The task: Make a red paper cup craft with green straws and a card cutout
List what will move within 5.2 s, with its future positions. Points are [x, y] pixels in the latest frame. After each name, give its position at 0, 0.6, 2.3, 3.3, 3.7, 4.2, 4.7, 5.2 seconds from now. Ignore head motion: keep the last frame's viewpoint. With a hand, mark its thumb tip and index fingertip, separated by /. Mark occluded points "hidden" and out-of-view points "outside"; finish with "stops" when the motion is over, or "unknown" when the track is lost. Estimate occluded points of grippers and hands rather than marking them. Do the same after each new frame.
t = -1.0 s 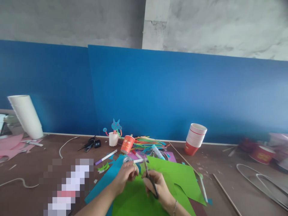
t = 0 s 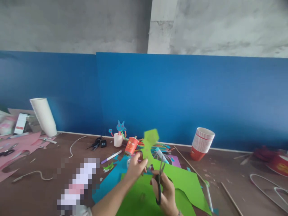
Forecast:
black-handled scissors: [159, 178] [153, 174] [152, 175] [153, 173] [154, 173] [154, 173] [154, 172] [162, 169]
green card piece with drawn shapes: [149, 147] [141, 145] [135, 153] [137, 149] [138, 148] [139, 147] [141, 141] [157, 155]
left hand: [149, 160]/[146, 162] [147, 159]/[146, 158] [146, 162]/[142, 169] [149, 162]/[147, 164] [148, 162]/[147, 163] [147, 161]/[146, 160] [143, 155]/[143, 155] [150, 168]/[152, 165]
right hand: [149, 180]/[151, 176] [146, 176]/[146, 177] [144, 177]/[147, 181] [145, 176]/[149, 179] [145, 176]/[148, 180] [144, 176]/[148, 181] [147, 174]/[148, 177] [155, 166]/[155, 172]

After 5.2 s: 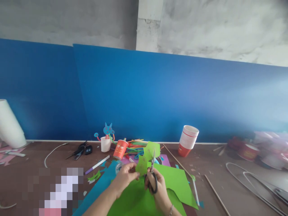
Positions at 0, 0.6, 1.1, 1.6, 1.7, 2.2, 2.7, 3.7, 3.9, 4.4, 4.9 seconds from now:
black-handled scissors: [153, 172] [153, 172] [142, 179] [143, 177] [144, 176] [144, 177] [145, 177] [143, 178] stops
green card piece with drawn shapes: [147, 157] [148, 154] [149, 156] [150, 155] [149, 152] [144, 149] [143, 150] [152, 156] [155, 163] [154, 166] [153, 167]
left hand: [140, 173]/[142, 169] [142, 169]/[142, 171] [137, 163]/[136, 167] [139, 166]/[138, 171] [140, 167]/[140, 172] [143, 170]/[143, 175] [143, 172]/[142, 177] [139, 166]/[138, 171] [138, 165]/[138, 170] [137, 164]/[136, 170] [136, 165]/[134, 171]
right hand: [146, 169]/[145, 175] [146, 170]/[146, 174] [134, 184]/[136, 185] [136, 181]/[137, 182] [137, 180]/[137, 181] [136, 180]/[137, 181] [138, 181]/[137, 180] [136, 181]/[139, 184] [135, 182]/[138, 185] [134, 183]/[137, 186] [134, 185]/[136, 187]

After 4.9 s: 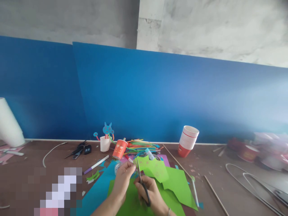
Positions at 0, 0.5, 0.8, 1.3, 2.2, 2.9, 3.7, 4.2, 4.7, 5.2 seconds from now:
green card piece with drawn shapes: [153, 167] [152, 169] [153, 169] [154, 169] [154, 171] [152, 175] [146, 172] [150, 176] stops
right hand: [133, 185]/[135, 187] [133, 185]/[135, 187] [134, 185]/[135, 187] [133, 184]/[136, 186] [133, 182]/[135, 188] [136, 179]/[133, 186] [134, 181]/[135, 189] stops

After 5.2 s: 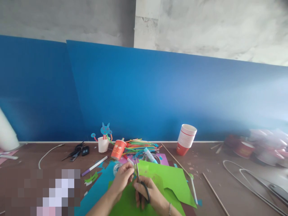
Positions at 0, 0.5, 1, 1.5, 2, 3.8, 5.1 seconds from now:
green card piece with drawn shapes: [150, 176] [150, 176] [151, 175] [151, 175] [154, 176] hidden [128, 152]

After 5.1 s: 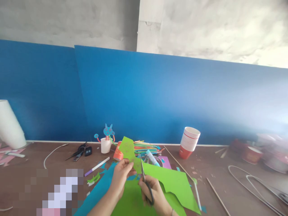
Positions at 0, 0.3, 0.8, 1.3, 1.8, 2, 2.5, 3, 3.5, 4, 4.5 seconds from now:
black-handled scissors: [144, 179] [144, 180] [144, 181] [144, 181] [144, 180] [144, 180] [145, 183] [145, 186] [148, 175] [145, 179] [144, 179]
green card piece with drawn shapes: [130, 153] [132, 152] [134, 154] [135, 155] [136, 157] [136, 158] [136, 167] [131, 180] [138, 172] [135, 165] [136, 165]
left hand: [136, 162]/[131, 164] [135, 162]/[131, 163] [136, 164]/[132, 164] [136, 166]/[132, 166] [136, 163]/[134, 165] [138, 165]/[134, 169] [136, 172]/[130, 172] [134, 178]/[130, 174] [141, 168]/[138, 169] [138, 165]/[136, 170] [139, 166]/[136, 173]
right hand: [136, 182]/[138, 186] [135, 184]/[138, 187] [135, 185]/[139, 188] [135, 185]/[139, 189] [136, 184]/[139, 189] [135, 185]/[138, 189] [138, 189]/[140, 193] [139, 195]/[142, 199] [139, 176]/[142, 181] [137, 181]/[138, 182] [136, 183]/[140, 185]

